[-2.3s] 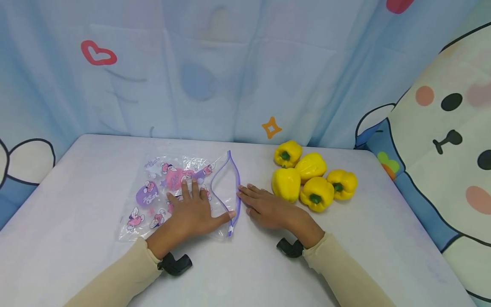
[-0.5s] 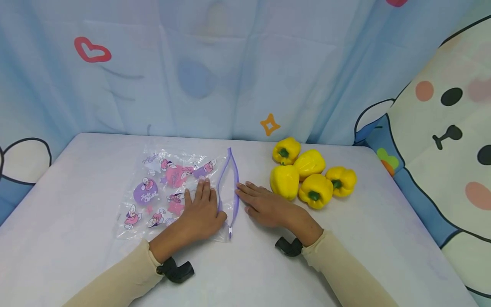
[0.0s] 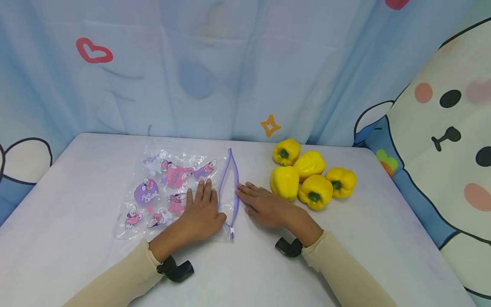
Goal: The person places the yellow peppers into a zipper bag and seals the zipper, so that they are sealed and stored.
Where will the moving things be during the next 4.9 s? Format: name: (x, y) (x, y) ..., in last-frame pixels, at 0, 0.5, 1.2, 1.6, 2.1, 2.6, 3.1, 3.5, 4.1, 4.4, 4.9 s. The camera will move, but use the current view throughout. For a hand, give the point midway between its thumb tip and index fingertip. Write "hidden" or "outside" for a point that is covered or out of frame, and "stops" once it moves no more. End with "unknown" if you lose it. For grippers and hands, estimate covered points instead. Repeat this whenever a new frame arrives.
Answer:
clear printed zipper bag: (181, 194) (182, 192) (182, 188) (184, 181) (187, 176) (188, 170) (193, 163) (197, 159) (205, 162) (216, 171) (217, 179)
yellow bell pepper: (285, 182) (285, 182) (285, 182) (285, 182) (285, 182) (285, 182) (283, 184) (281, 183) (270, 183) (270, 183) (286, 166)
left hand: (234, 198) (234, 193) (235, 197) (230, 189) (227, 184) (225, 181) (219, 177) (217, 177) (217, 182) (214, 188) (216, 192)

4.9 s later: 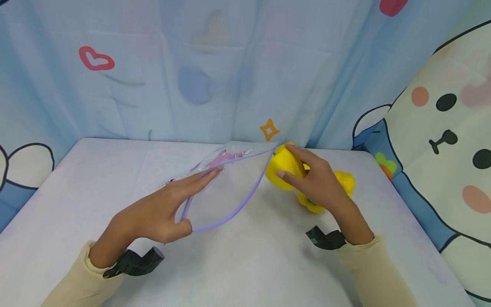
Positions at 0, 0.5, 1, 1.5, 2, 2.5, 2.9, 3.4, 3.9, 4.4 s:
yellow bell pepper: (285, 168) (306, 156) (273, 176) (247, 200) (242, 210) (240, 205) (239, 203) (235, 200) (233, 188) (225, 177)
left hand: (217, 194) (217, 197) (222, 199) (225, 201) (222, 197) (225, 197) (227, 199) unknown
right hand: (295, 159) (321, 147) (294, 178) (265, 205) (256, 210) (250, 205) (250, 202) (253, 201) (254, 195) (254, 193)

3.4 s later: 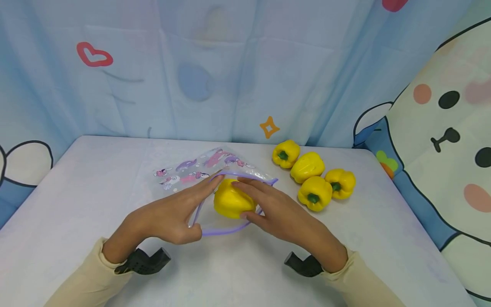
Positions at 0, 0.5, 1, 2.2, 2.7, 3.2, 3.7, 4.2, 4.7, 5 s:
yellow bell pepper: (235, 199) (233, 186) (224, 176) (211, 172) stops
right hand: (252, 200) (254, 194) (254, 191) (287, 170) (305, 183) (321, 185) (327, 187) (325, 188) (324, 190) (319, 192)

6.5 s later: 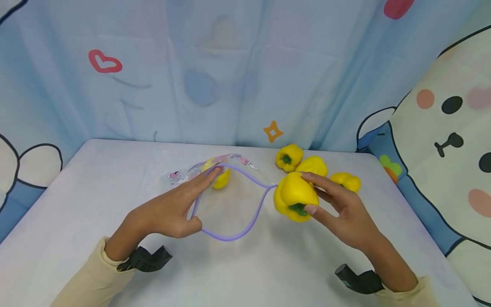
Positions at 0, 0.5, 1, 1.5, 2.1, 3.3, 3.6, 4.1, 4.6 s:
yellow bell pepper: (296, 197) (289, 201) (264, 208) (244, 212) (245, 210) (232, 204) (220, 191) stops
right hand: (316, 192) (312, 195) (286, 202) (262, 208) (255, 206) (254, 201) (254, 200) (266, 194) (284, 180)

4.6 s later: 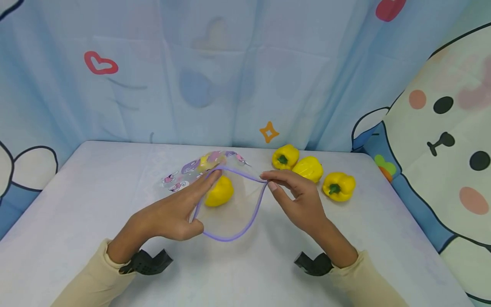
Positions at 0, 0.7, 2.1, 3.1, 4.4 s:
yellow bell pepper: (308, 170) (308, 170) (305, 173) (302, 174) (297, 178)
right hand: (280, 180) (299, 170) (320, 164) (316, 168) (313, 168)

